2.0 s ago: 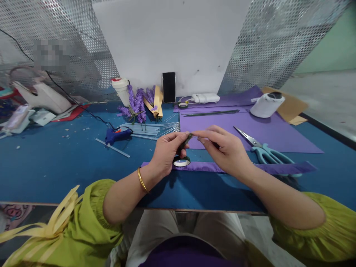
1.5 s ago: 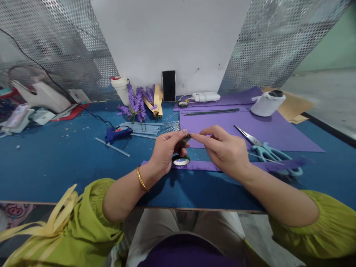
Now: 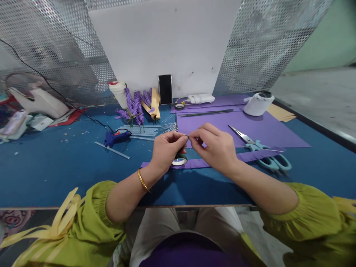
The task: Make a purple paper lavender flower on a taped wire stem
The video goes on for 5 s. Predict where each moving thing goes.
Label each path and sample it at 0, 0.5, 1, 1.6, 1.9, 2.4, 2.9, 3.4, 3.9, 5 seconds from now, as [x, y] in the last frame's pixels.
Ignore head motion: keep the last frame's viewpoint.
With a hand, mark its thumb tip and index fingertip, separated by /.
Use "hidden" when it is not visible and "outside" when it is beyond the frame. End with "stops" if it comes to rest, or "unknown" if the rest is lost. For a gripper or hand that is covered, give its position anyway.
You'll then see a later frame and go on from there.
green floral tape roll: [179, 160] [178, 160] [179, 159] [181, 160] [180, 160] [180, 160] [180, 160] [180, 160] [181, 160] [169, 149]
thin wire stem: [240, 146] [238, 144] [245, 145] [245, 148] [241, 149] [243, 149] [242, 148] [242, 148] [241, 149] [177, 123]
left hand: [191, 137]/[187, 140] [188, 136]/[186, 141] [188, 136]/[187, 141] [189, 136]/[188, 141] [190, 135]/[187, 141] [187, 136]/[186, 141] [188, 133]/[186, 139] [187, 134]/[185, 139] [186, 133]/[185, 139] [177, 124]/[176, 125]
right hand: [194, 136]/[190, 140] [192, 141]/[190, 142] [192, 136]/[191, 139] [193, 138]/[194, 140] [195, 138]/[192, 143] [191, 137]/[192, 139] [194, 135]/[193, 140] [194, 134]/[192, 140] [193, 136]/[187, 138] [181, 124]/[182, 127]

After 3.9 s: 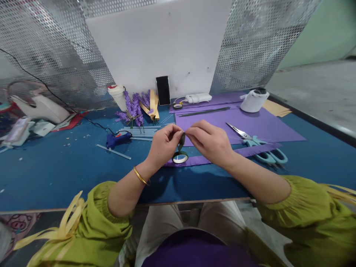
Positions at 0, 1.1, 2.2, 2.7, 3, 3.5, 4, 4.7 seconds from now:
green floral tape roll: [180, 157] [168, 147] [162, 138] [163, 140] [162, 141] [161, 142] [156, 139] [153, 144]
thin wire stem: [236, 144] [175, 123] [182, 138] [190, 144] [188, 143] [189, 149] [176, 130] [170, 160]
left hand: [184, 131]/[183, 137] [175, 123]/[174, 125] [170, 119]/[169, 122] [170, 118]/[168, 120] [171, 119]/[168, 121] [170, 120]/[167, 121] [168, 117]/[165, 119] [166, 121]/[165, 124]
right hand: [190, 134]/[186, 137] [178, 123]/[180, 126] [177, 130]/[177, 130] [174, 133]/[177, 131] [173, 132]/[178, 132] [181, 127]/[181, 132] [175, 118]/[171, 122] [167, 130]/[169, 133]

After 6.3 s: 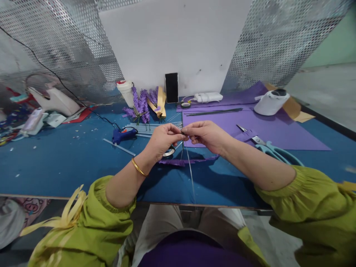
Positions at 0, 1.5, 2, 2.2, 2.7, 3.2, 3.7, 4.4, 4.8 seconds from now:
green floral tape roll: [169, 152] [173, 152] [175, 152] [174, 153] [175, 149] [174, 151] [171, 152] [174, 151] [177, 148]
left hand: [187, 138]/[179, 135] [188, 138]/[181, 129] [188, 139]/[184, 132] [189, 140]/[185, 133] [189, 139]/[184, 129] [191, 140]/[186, 130] [191, 142]/[186, 138] [190, 139]/[185, 144] [190, 134]/[184, 140]
right hand: [182, 132]/[183, 133] [182, 131]/[182, 132] [180, 131]/[189, 135] [180, 130]/[191, 135] [181, 126]/[180, 132] [182, 132]/[187, 133] [180, 133]/[190, 136] [180, 132]/[192, 135] [184, 126]/[181, 129]

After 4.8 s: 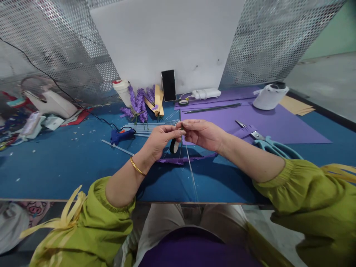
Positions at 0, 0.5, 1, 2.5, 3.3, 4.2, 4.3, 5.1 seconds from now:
left hand: [187, 132]/[182, 138] [190, 135]/[185, 140] [187, 133]/[184, 138] [191, 135]/[185, 142] [191, 135]/[185, 141] [191, 136]/[184, 144] stops
right hand: [181, 124]/[177, 127] [179, 129]/[188, 131] [179, 125]/[176, 127] [178, 130]/[187, 134] [179, 129]/[182, 131] [178, 130]/[186, 133] stops

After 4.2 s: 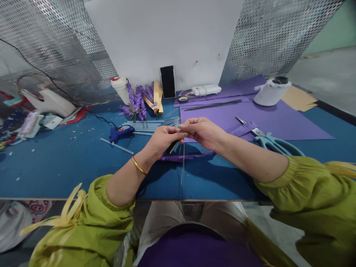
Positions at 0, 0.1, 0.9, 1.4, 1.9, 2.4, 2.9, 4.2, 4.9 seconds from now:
thin wire stem: [183, 159] [183, 159] [185, 159] [186, 159] [188, 159] [191, 160] [191, 159] [186, 159] [183, 159]

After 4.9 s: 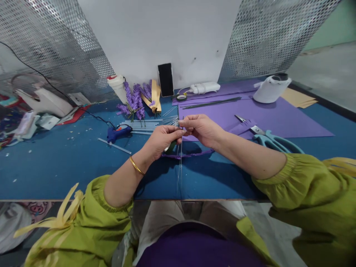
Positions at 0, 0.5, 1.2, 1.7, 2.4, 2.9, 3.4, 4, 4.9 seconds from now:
right hand: [176, 123]/[188, 128] [178, 123]/[178, 126] [177, 121]/[176, 125] [175, 126]/[186, 130] [179, 118]/[184, 121] [179, 119]/[178, 125] [174, 124]/[188, 130] [178, 124]/[178, 129] [177, 121]/[180, 126]

